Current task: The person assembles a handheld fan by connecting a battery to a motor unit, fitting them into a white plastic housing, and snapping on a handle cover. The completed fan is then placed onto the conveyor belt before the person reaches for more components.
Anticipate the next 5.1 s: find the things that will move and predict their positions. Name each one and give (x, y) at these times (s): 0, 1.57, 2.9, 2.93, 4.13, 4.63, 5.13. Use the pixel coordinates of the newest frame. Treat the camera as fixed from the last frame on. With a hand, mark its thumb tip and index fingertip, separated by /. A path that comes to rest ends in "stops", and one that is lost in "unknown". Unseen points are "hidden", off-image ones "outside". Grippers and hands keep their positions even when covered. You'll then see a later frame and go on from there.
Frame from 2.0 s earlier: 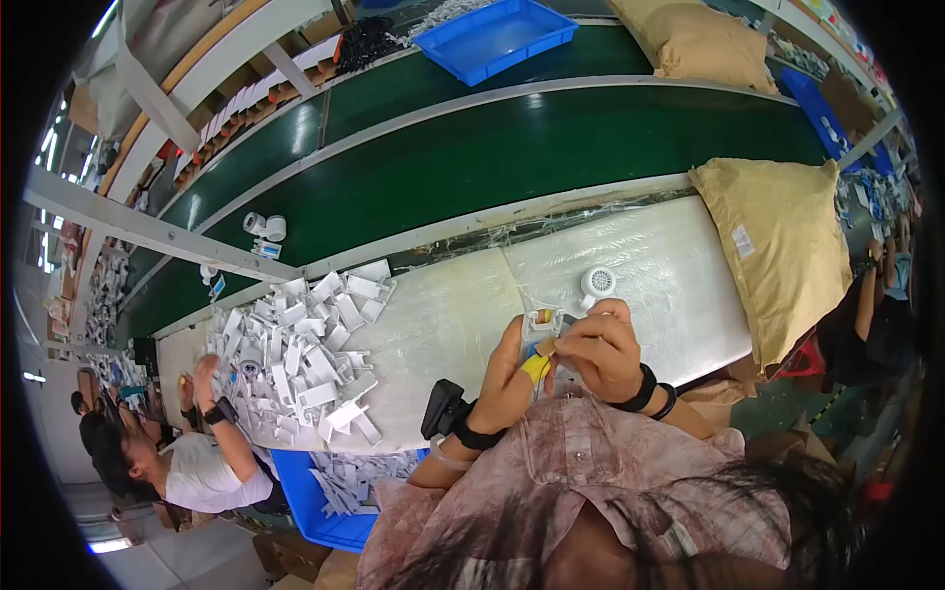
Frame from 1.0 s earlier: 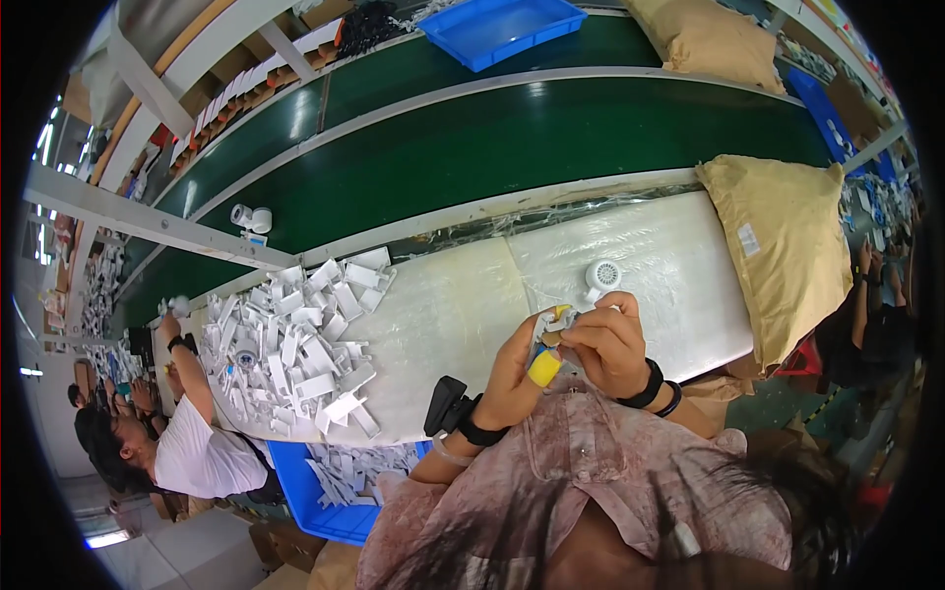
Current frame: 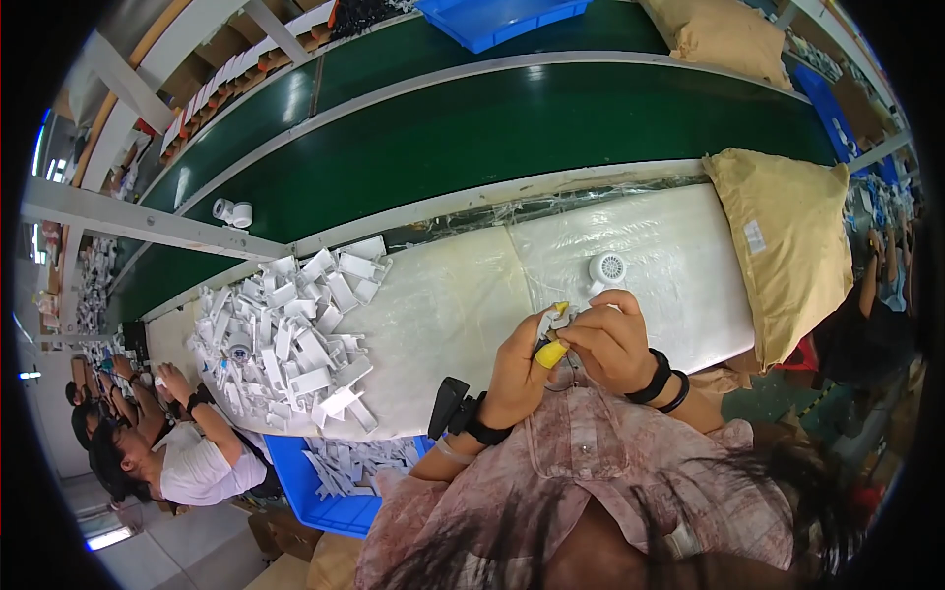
white handle housing with blue battery: (552, 327) (570, 339) (536, 327) (533, 327) (510, 349) (522, 348) (525, 347)
left hand: (557, 341)/(560, 309) (546, 303)/(536, 281) (531, 333)/(537, 325) (530, 334)/(536, 324) (517, 366)/(517, 325) (525, 363)/(527, 327) (534, 357)/(532, 324)
right hand: (569, 339)/(567, 331) (603, 317)/(594, 308) (565, 331)/(569, 321) (563, 333)/(567, 322) (540, 359)/(539, 355) (548, 351)/(545, 348) (546, 349)/(547, 343)

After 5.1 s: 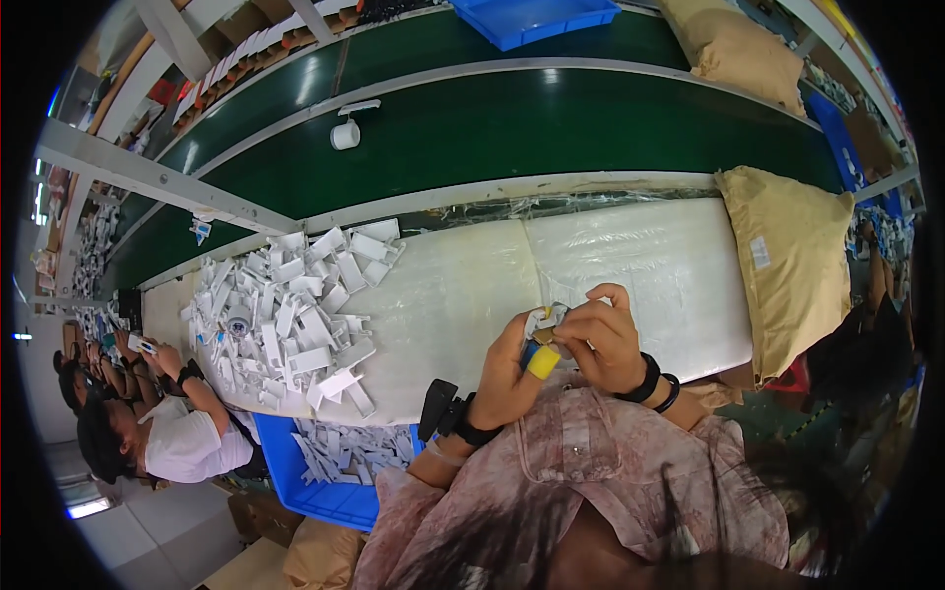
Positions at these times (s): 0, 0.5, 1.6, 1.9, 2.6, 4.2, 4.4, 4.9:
round white fan head: hidden hidden (590, 297) (583, 298) (528, 295) (364, 301) stops
white handle housing with blue battery: (540, 335) (542, 333) (509, 331) (529, 359) (532, 369) (415, 312) (413, 311) (421, 315)
white plastic handle cover: hidden hidden hidden hidden hidden (371, 247) (369, 251) (422, 228)
left hand: (548, 347)/(547, 314) (546, 340)/(550, 317) (503, 312)/(517, 290) (518, 323)/(550, 323) (521, 296)/(546, 293) (367, 304)/(376, 289) stops
right hand: (559, 339)/(563, 332) (562, 341)/(564, 334) (594, 324)/(599, 257) (579, 325)/(566, 277) (512, 272)/(527, 286) (392, 252)/(373, 259) (390, 257)/(370, 268) (432, 245)/(421, 227)

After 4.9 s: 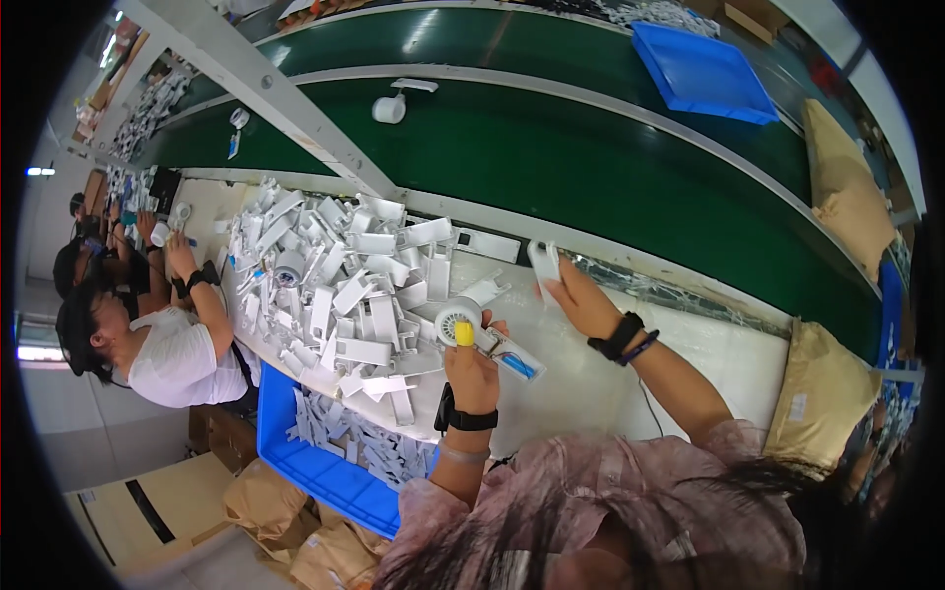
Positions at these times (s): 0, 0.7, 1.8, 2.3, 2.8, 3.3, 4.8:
round white fan head: (458, 322) (524, 338) (567, 362) (554, 370) (555, 379) (574, 373) (631, 357)
white handle housing with blue battery: (514, 358) (568, 390) (595, 405) (597, 420) (601, 429) (609, 420) (633, 408)
white plastic handle cover: (545, 265) (616, 394) (600, 401) (589, 425) (593, 436) (600, 425) (640, 408)
left hand: (462, 326)/(471, 311) (531, 345)/(538, 327) (585, 381)/(575, 349) (579, 406)/(577, 357) (570, 415)/(581, 368) (587, 401)/(594, 357) (621, 389)/(625, 362)
right hand: (549, 288)/(543, 264) (609, 421)/(619, 378) (584, 429)/(618, 374) (577, 458)/(599, 403) (577, 466)/(606, 411) (591, 451)/(590, 415) (619, 426)/(637, 389)

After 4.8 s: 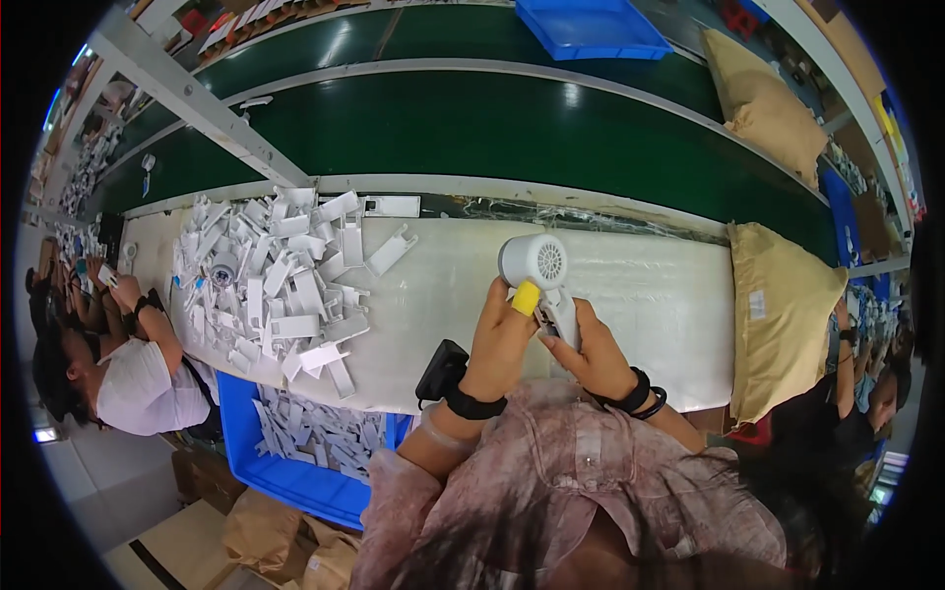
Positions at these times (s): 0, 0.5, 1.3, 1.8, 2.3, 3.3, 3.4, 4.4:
round white fan head: (533, 263) (532, 263) (530, 277) (525, 281) (522, 285) (472, 308) (476, 302) (492, 297)
white handle housing with blue battery: (555, 319) (555, 325) (555, 330) (555, 333) (555, 333) (536, 340) (535, 335) (544, 332)
white plastic handle cover: (563, 317) (561, 322) (559, 329) (561, 331) (561, 330) (537, 351) (536, 344) (551, 352)
left hand: (530, 295)/(531, 271) (545, 308)/(532, 270) (526, 290)/(529, 267) (534, 302)/(531, 269) (536, 302)/(531, 273) (470, 324)/(501, 289) (475, 321)/(503, 284) (507, 313)/(509, 280)
right hand: (547, 342)/(558, 303) (542, 345)/(564, 291) (545, 351)/(571, 296) (546, 352)/(570, 299) (547, 351)/(573, 294) (528, 380)/(554, 318) (532, 373)/(554, 318) (550, 367)/(558, 331)

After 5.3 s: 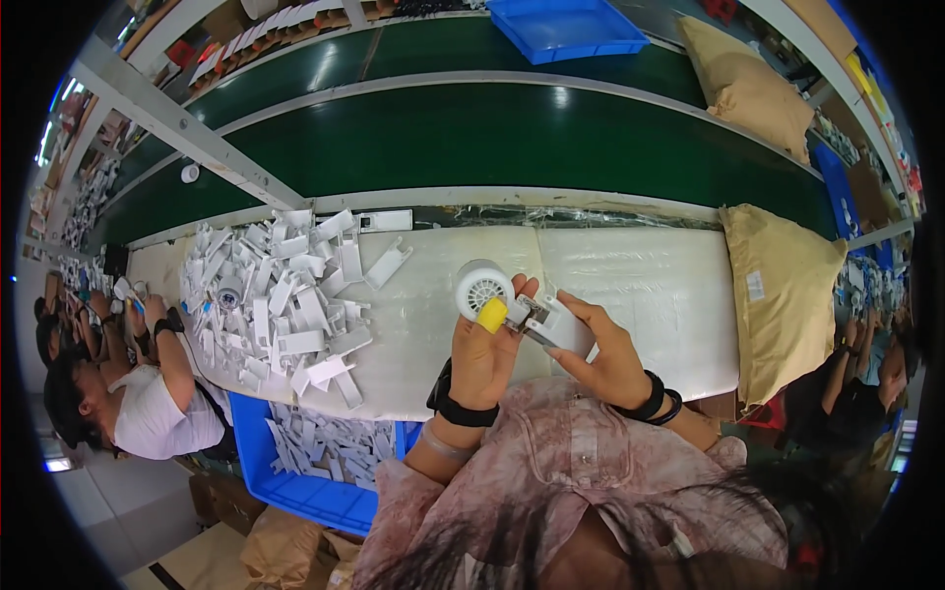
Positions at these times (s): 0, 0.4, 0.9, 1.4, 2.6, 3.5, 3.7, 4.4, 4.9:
round white fan head: (483, 291) (477, 291) (483, 291) (494, 290) (525, 267) (578, 246) (565, 244) (557, 172) (463, 117)
white handle housing with blue battery: (543, 323) (536, 322) (535, 321) (539, 323) (571, 313) (607, 288) (603, 288) (573, 231) (454, 138)
white plastic handle cover: (563, 327) (557, 326) (551, 323) (549, 324) (544, 337) (532, 326) (536, 324) (539, 266) hidden
left hand: (494, 304)/(499, 278) (498, 303)/(498, 275) (508, 305)/(502, 276) (514, 301)/(510, 274) (518, 317)/(504, 270) (470, 304)/(478, 267) (472, 297)/(484, 266) (526, 234)/(515, 209) (452, 158)/(435, 132)
right hand: (556, 355)/(566, 302) (547, 354)/(559, 298) (543, 350)/(557, 299) (549, 350)/(565, 309) (544, 369)/(549, 351) (552, 348)/(559, 340) (548, 344)/(549, 338) (559, 291)/(548, 302) (574, 286)/(576, 300)

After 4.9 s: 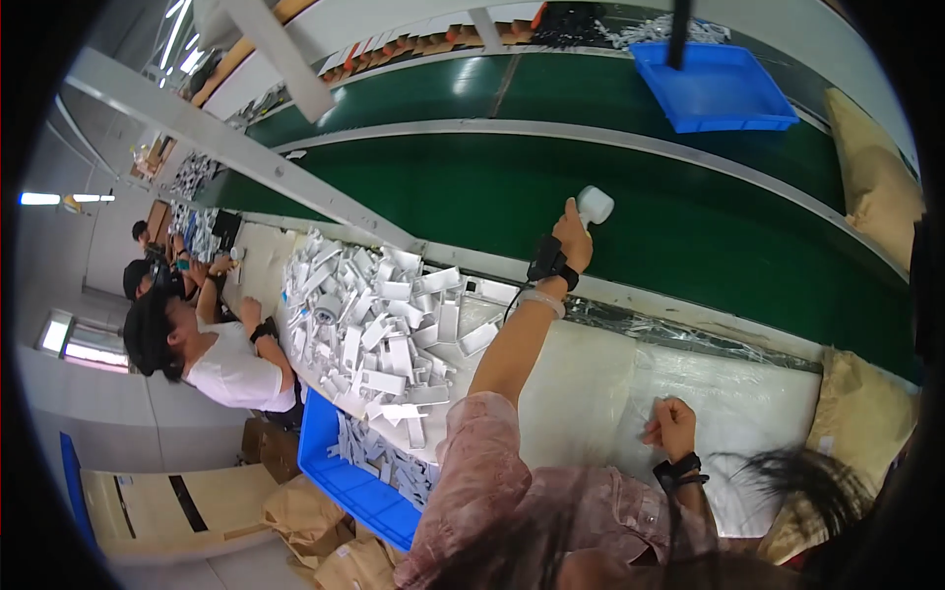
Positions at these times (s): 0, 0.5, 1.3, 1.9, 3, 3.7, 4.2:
round white fan head: (595, 205) (539, 214) stops
white handle housing with blue battery: (580, 230) (520, 253) stops
round white fan head: (326, 313) (326, 313) (376, 349) (431, 386) (623, 484) hidden hidden
white handle housing with blue battery: (294, 316) (294, 316) (340, 322) (398, 328) (624, 466) (603, 487) (608, 496)
left hand: (581, 230)/(569, 198) (369, 290)/(354, 280) (339, 287)/(316, 291) (418, 361)/(411, 319) (604, 431)/(620, 415) (610, 454)/(620, 456) (609, 464)/(623, 447)
right hand: (660, 402)/(657, 415) (672, 400)/(668, 410) (680, 399)/(677, 412) (672, 401)/(668, 410) (648, 435)/(625, 429) (633, 446)/(639, 435) (633, 477)/(636, 460)

